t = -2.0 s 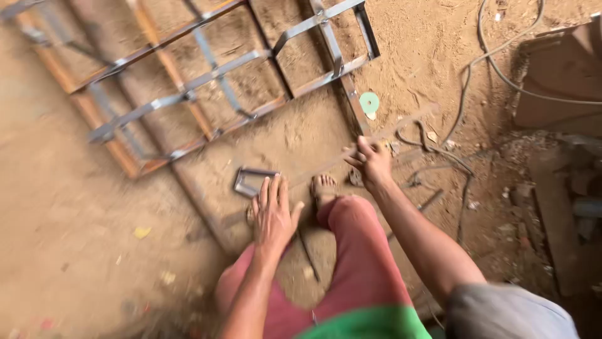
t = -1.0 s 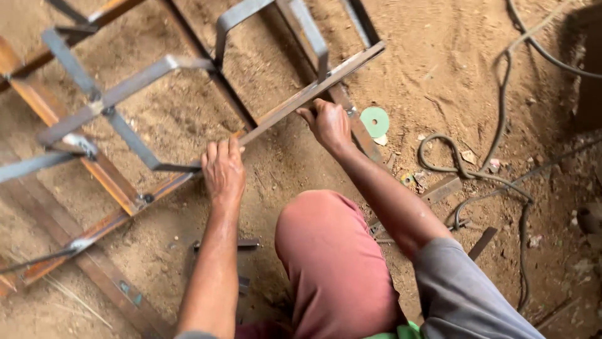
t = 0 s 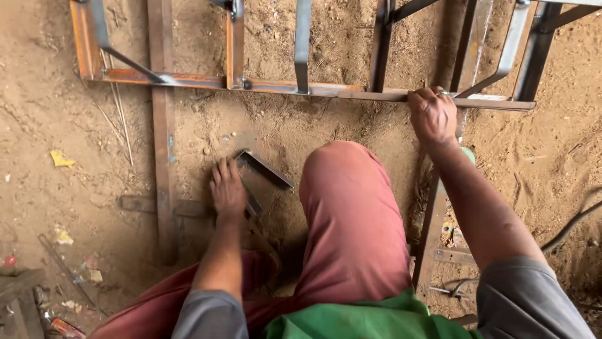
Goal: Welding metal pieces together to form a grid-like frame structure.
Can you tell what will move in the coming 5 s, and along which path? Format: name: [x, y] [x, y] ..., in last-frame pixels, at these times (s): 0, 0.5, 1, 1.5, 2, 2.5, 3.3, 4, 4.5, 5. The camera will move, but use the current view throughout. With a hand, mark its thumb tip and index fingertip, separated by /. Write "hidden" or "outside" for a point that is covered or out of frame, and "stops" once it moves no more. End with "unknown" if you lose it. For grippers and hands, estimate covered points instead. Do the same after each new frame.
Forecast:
long flat metal strip: [436, 99] [440, 96] [445, 94] [446, 93] [448, 90] [446, 93] [460, 91] [429, 90] [445, 90] [438, 96]
small welded angle-iron bracket: [256, 179] [259, 179] [263, 117] [333, 91] [336, 79] [339, 79] [345, 79] [346, 81] [342, 75] [339, 76]
left hand: [233, 178]/[226, 161] [218, 180]/[230, 176] [253, 134]/[236, 119] [317, 104]/[315, 85] [330, 94]/[332, 64] [336, 92]/[324, 70] [322, 103]/[308, 80] [326, 107]/[310, 87] [333, 92]/[326, 73] [330, 99]/[324, 75]
right hand: [416, 94]/[412, 100] [418, 93]/[413, 96] [424, 91]/[415, 91] [425, 89]/[416, 86] [425, 88]/[417, 86] [426, 93]/[409, 89] [433, 90]/[410, 91] [399, 97]/[395, 84] [413, 88]/[402, 84] [410, 92]/[398, 89]

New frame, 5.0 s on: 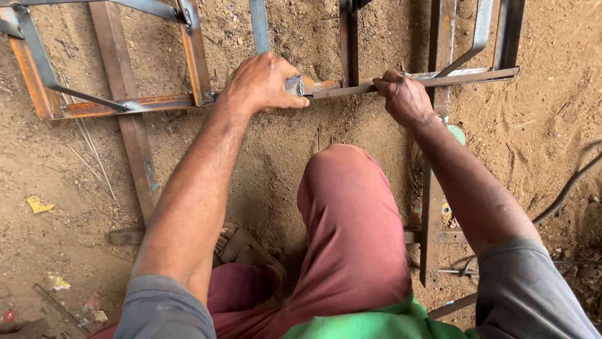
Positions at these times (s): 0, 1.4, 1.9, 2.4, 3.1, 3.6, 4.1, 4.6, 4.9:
long flat metal strip: [416, 84] [404, 110] [403, 78] [401, 77] [402, 79] [404, 77] [403, 82] stops
small welded angle-iron bracket: [302, 87] [286, 84] [280, 85] [281, 84] stops
left hand: [303, 105]/[294, 82] [290, 101]/[278, 80] [286, 101]/[271, 84] [285, 101]/[272, 79] [288, 100]/[274, 86] [285, 95]/[271, 82] [288, 98]/[275, 81] [287, 98]/[278, 76] [285, 99]/[278, 81]
right hand: [387, 84]/[374, 82] [378, 111]/[374, 112] [378, 80]/[370, 81] [371, 79]/[359, 84] [367, 82]/[358, 86] [359, 78]/[361, 94] [357, 85]/[351, 79] stops

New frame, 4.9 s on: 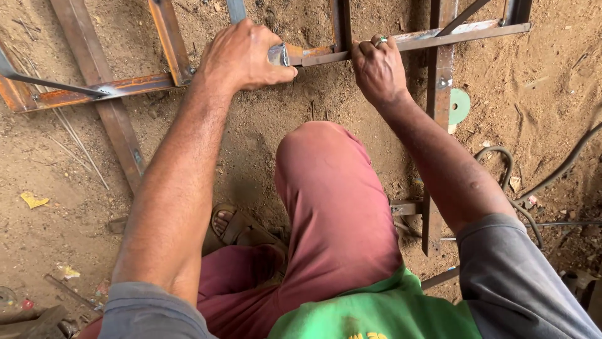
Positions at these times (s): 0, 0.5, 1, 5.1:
long flat metal strip: [416, 44] [412, 36] [423, 25] [367, 162]
small welded angle-iron bracket: [285, 56] [286, 55] [286, 55] [300, 92]
left hand: [286, 74]/[277, 53] [296, 74]/[278, 56] [296, 72]/[280, 52] [305, 97]/[282, 96]
right hand: [364, 55]/[360, 49] [361, 56]/[359, 48] [365, 49]/[364, 42] outside

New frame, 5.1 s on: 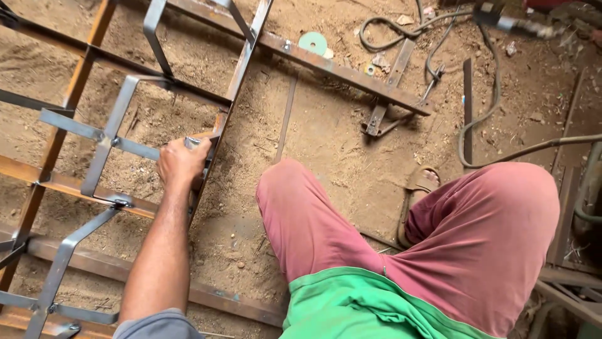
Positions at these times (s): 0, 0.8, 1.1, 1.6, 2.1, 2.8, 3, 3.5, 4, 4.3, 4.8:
long flat metal strip: [286, 119] [286, 119] [286, 119] [261, 164] [306, 119] [238, 83] [233, 89] [239, 86] [244, 91] [252, 90] [258, 99]
small welded angle-iron bracket: [199, 143] [183, 144] [182, 152] [172, 162] [173, 167] [175, 176] [177, 179] stops
left hand: [203, 142]/[195, 156] [190, 148]/[178, 157] [188, 156]/[178, 160] [177, 169]/[165, 165] [182, 171]/[169, 172] [187, 181]/[175, 179] [191, 181]/[176, 186] stops
right hand: [574, 14]/[568, 18] [380, 198]/[384, 190] [310, 152]/[310, 136] [273, 168]/[266, 159] [312, 127]/[309, 130] [242, 72]/[234, 79] [238, 73]/[231, 81] [234, 81]/[242, 99] [259, 112]/[254, 109] [257, 109]/[245, 106] [259, 112]/[251, 110]

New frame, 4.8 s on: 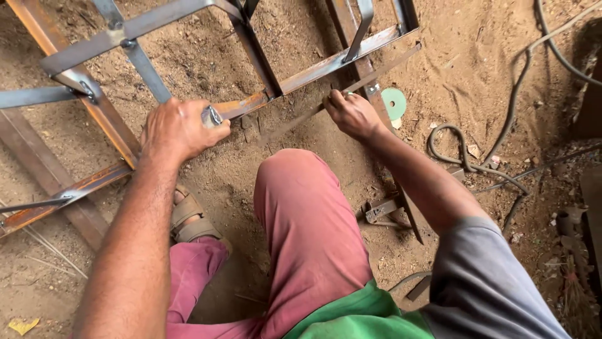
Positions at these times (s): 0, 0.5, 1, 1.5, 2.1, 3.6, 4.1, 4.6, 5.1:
long flat metal strip: [340, 94] [333, 68] [329, 65] [330, 65] [330, 61] [350, 53] stops
small welded angle-iron bracket: [216, 115] [216, 117] [217, 114] [218, 114] [218, 112] [234, 93] stops
left hand: [223, 126]/[212, 117] [227, 129]/[212, 116] [226, 126]/[212, 120] [226, 127]/[212, 118] [228, 124]/[211, 113] [242, 108]/[223, 92] [240, 108]/[223, 99] [244, 111]/[224, 97] [237, 107]/[220, 102]
right hand: [331, 106]/[326, 97] [332, 77]/[322, 68] [327, 72]/[316, 62] [326, 71]/[315, 62] [327, 64]/[317, 63] [340, 49]/[341, 52] [340, 43]/[340, 51] [340, 54]/[340, 52] [334, 55]/[337, 52]

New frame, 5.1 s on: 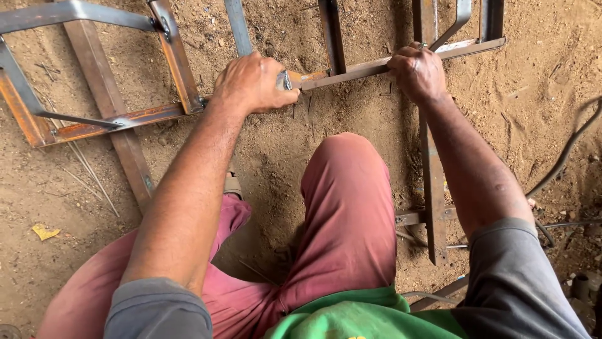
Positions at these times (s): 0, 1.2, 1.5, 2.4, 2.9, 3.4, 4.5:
long flat metal strip: [403, 64] [389, 58] [393, 61] [396, 66] [480, 62] [385, 159] hidden
small welded angle-iron bracket: [288, 81] [280, 85] [291, 77] [296, 77] [295, 77] [286, 80] [262, 94]
left hand: [288, 93]/[271, 87] [288, 100]/[276, 87] [299, 91]/[279, 82] [298, 90]/[281, 85] [296, 93]/[280, 89] [289, 95]/[272, 89] [262, 107]/[243, 109]
right hand: [385, 65]/[389, 63] [383, 60]/[379, 60] [389, 58]/[390, 58] [397, 57]/[393, 65] [474, 46]/[481, 47] [382, 167]/[382, 164] [414, 293]/[404, 296]

